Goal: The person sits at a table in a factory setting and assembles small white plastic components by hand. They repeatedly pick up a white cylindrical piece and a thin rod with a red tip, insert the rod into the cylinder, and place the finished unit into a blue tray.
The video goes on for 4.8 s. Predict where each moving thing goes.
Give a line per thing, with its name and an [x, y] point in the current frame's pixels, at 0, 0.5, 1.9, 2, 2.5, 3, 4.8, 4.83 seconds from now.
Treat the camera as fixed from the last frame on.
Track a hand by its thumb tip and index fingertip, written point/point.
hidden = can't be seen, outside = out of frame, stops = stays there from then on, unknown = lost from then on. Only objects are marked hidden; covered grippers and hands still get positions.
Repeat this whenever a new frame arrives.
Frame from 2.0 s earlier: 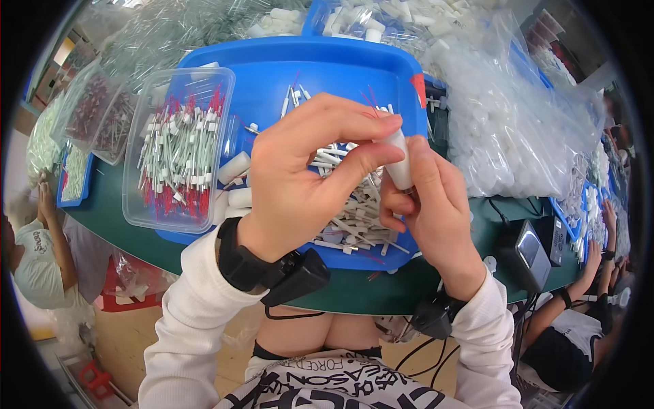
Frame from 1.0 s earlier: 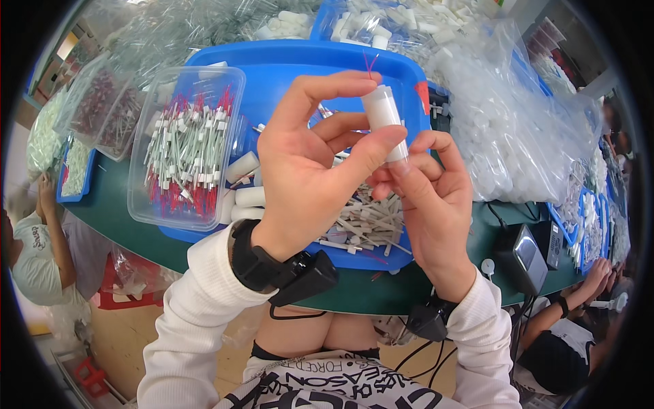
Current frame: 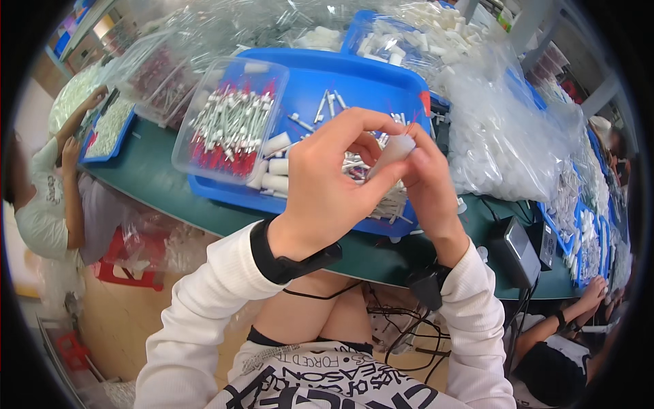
assembled white cylinder in clear tube: [393, 155] [223, 280] hidden hidden hidden hidden hidden hidden
thin white rod with red wires: hidden hidden hidden hidden [385, 92] [373, 78] hidden hidden
left hand: [392, 160]/[392, 129] [220, 271]/[225, 263] [381, 116]/[380, 94] [374, 106]/[374, 87] [364, 99]/[378, 102] [367, 95]/[372, 89] [208, 155]/[225, 131] [210, 162]/[225, 138]
right hand: [418, 146]/[391, 146] [447, 130]/[412, 146] [388, 151]/[394, 145] [390, 145]/[399, 142] [413, 66]/[409, 71] [463, 61]/[476, 62] [403, 123]/[406, 99] [400, 124]/[402, 100]

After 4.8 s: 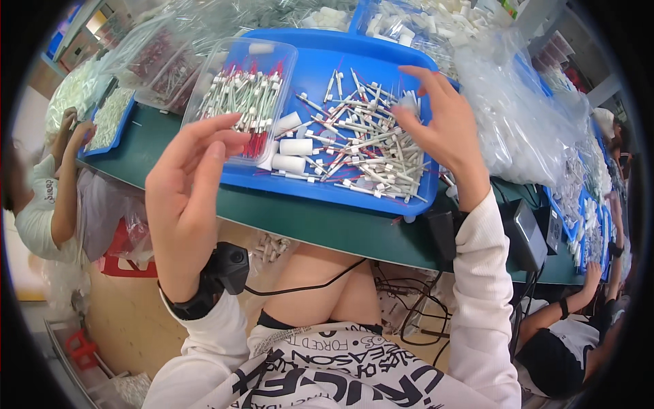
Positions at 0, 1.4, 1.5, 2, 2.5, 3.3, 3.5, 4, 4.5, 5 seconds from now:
red-wired rod with round cap: [408, 103] [374, 69] [389, 71] [387, 58] [387, 62] [408, 83] [404, 88] [395, 97] [361, 50] [371, 65]
white cylinder sleeve: hidden hidden hidden [408, 73] [432, 72] [432, 92] [424, 95] [411, 104] [366, 48] [376, 65]
clear plastic tube: hidden hidden hidden hidden hidden hidden hidden hidden [394, 86] [440, 76]
left hand: [219, 145]/[235, 119] [316, 123]/[311, 88] [368, 80]/[365, 53] [374, 62]/[371, 51] [368, 63]/[365, 52] [392, 92]/[396, 68] [395, 95]/[399, 75] [397, 86]/[395, 101] [362, 58]/[356, 43] [379, 69]/[374, 56]
right hand: [411, 104]/[412, 80] [388, 85]/[388, 82] [409, 82]/[404, 82] [421, 90]/[419, 74] [432, 87]/[436, 77] [440, 95]/[436, 87] [428, 102]/[426, 89] [417, 116]/[419, 95] [405, 89]/[407, 73] [440, 91]/[438, 64]

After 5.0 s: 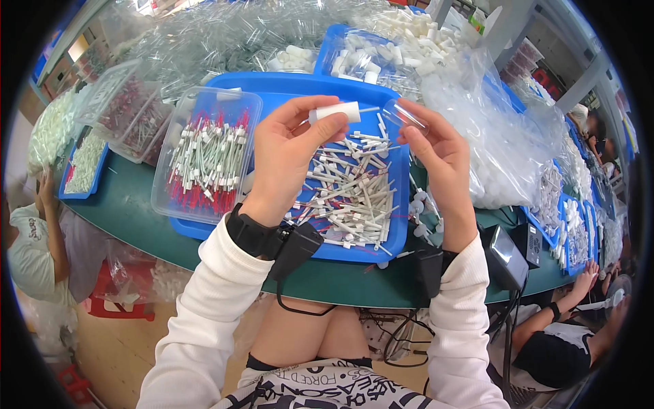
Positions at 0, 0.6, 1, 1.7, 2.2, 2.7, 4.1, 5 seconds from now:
red-wired rod with round cap: [333, 115] [344, 129] [356, 124] [369, 143] [372, 144] [370, 143] [375, 143] [352, 128]
white cylinder sleeve: [338, 113] [349, 128] [365, 126] [380, 144] [382, 146] [383, 146] [387, 146] [354, 141]
clear plastic tube: [405, 118] [385, 130] [385, 131] [384, 145] [385, 147] [387, 148] [391, 148] [355, 144]
left hand: [340, 119]/[336, 103] [352, 131]/[351, 119] [344, 127]/[345, 113] [352, 152]/[355, 132] [352, 151]/[360, 134] [351, 149]/[354, 129] [356, 151]/[357, 125] [349, 135]/[339, 109]
right hand: [404, 134]/[402, 105] [391, 149]/[387, 118] [389, 149]/[387, 123] [382, 157]/[380, 131] [383, 157]/[381, 134] [373, 159]/[378, 133] [379, 159]/[384, 132] [375, 164]/[368, 152]

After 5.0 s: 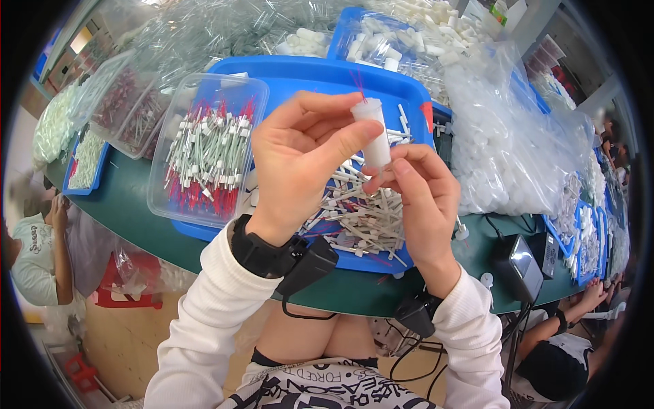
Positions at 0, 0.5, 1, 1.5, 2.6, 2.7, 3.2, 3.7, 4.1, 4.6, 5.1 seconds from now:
red-wired rod with round cap: [372, 125] [382, 135] [345, 164] [373, 175] [446, 164] [445, 164] [391, 211] [316, 366] [264, 338] hidden hidden
white cylinder sleeve: [374, 140] [384, 152] [340, 176] [367, 191] [442, 174] [441, 174] [396, 222] [324, 365] [270, 337] hidden hidden
clear plastic tube: [375, 144] [384, 156] [340, 178] [366, 193] [441, 176] [440, 176] [397, 225] [327, 365] [273, 337] hidden hidden
left hand: [369, 133]/[357, 102] [357, 126]/[375, 90] [334, 125]/[370, 108] [362, 141]/[399, 121] [356, 115]/[376, 130] [355, 116]/[376, 131] [385, 223]/[398, 189] [311, 378]/[306, 362] [261, 347]/[256, 332] [252, 273]/[252, 276] [266, 297]/[270, 308]
right hand: [397, 167]/[389, 152] [387, 195]/[407, 158] [438, 174]/[414, 157] [396, 178]/[388, 155] [471, 140]/[448, 173] [468, 139]/[445, 173] [411, 194]/[385, 205] [349, 360]/[347, 352] [305, 360]/[300, 340] [366, 351]/[370, 323] [439, 338]/[435, 317]

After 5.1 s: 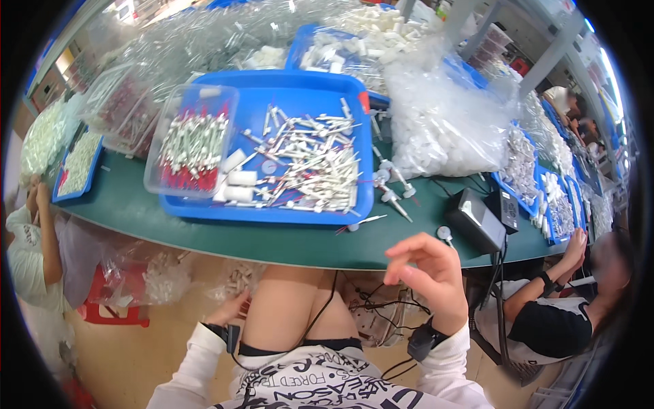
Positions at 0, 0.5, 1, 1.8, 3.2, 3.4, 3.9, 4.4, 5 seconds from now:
handful of capped rods: hidden hidden hidden hidden hidden hidden hidden [522, 148] [555, 157]
left hand: [247, 291]/[252, 303] [259, 299]/[263, 310] [259, 311]/[262, 318] [253, 296]/[259, 310] [245, 292]/[254, 306] stops
right hand: [400, 273]/[391, 252] [478, 92]/[485, 75] [467, 129]/[467, 115] [513, 172]/[521, 131] [520, 143]/[524, 134] [521, 144]/[524, 133] [519, 148]/[522, 136] [524, 147]/[531, 140] [558, 141]/[558, 143]

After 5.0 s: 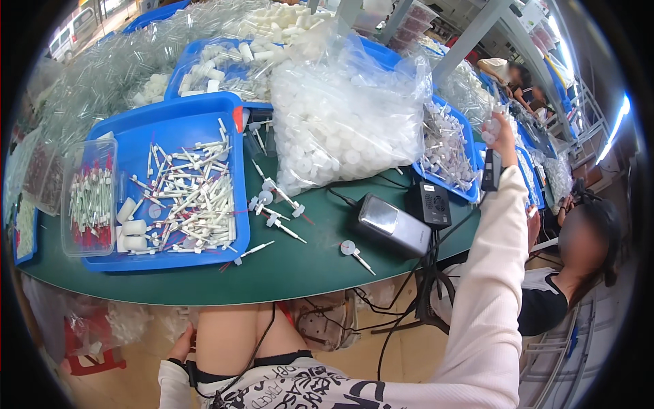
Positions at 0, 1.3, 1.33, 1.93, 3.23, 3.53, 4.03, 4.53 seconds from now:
handful of capped rods: [490, 129] [184, 140] [183, 141] [188, 153] stops
red-wired rod with round cap: hidden hidden hidden [213, 134] [179, 116] [180, 119] [197, 140] [208, 144]
white cylinder sleeve: hidden hidden hidden hidden hidden [240, 106] [230, 142] [232, 147]
left hand: [188, 323]/[203, 335] [166, 130]/[167, 116] [167, 129]/[168, 115] [201, 149]/[206, 130] [167, 127]/[167, 115] [166, 132]/[164, 113] [187, 150]/[183, 129] [190, 148]/[195, 136]
right hand: [493, 112]/[493, 114] [198, 132]/[185, 110] [199, 131]/[186, 109] [220, 114]/[218, 109] [252, 81]/[264, 70] [227, 109]/[237, 96] [227, 147]/[228, 132] [230, 141]/[222, 134]

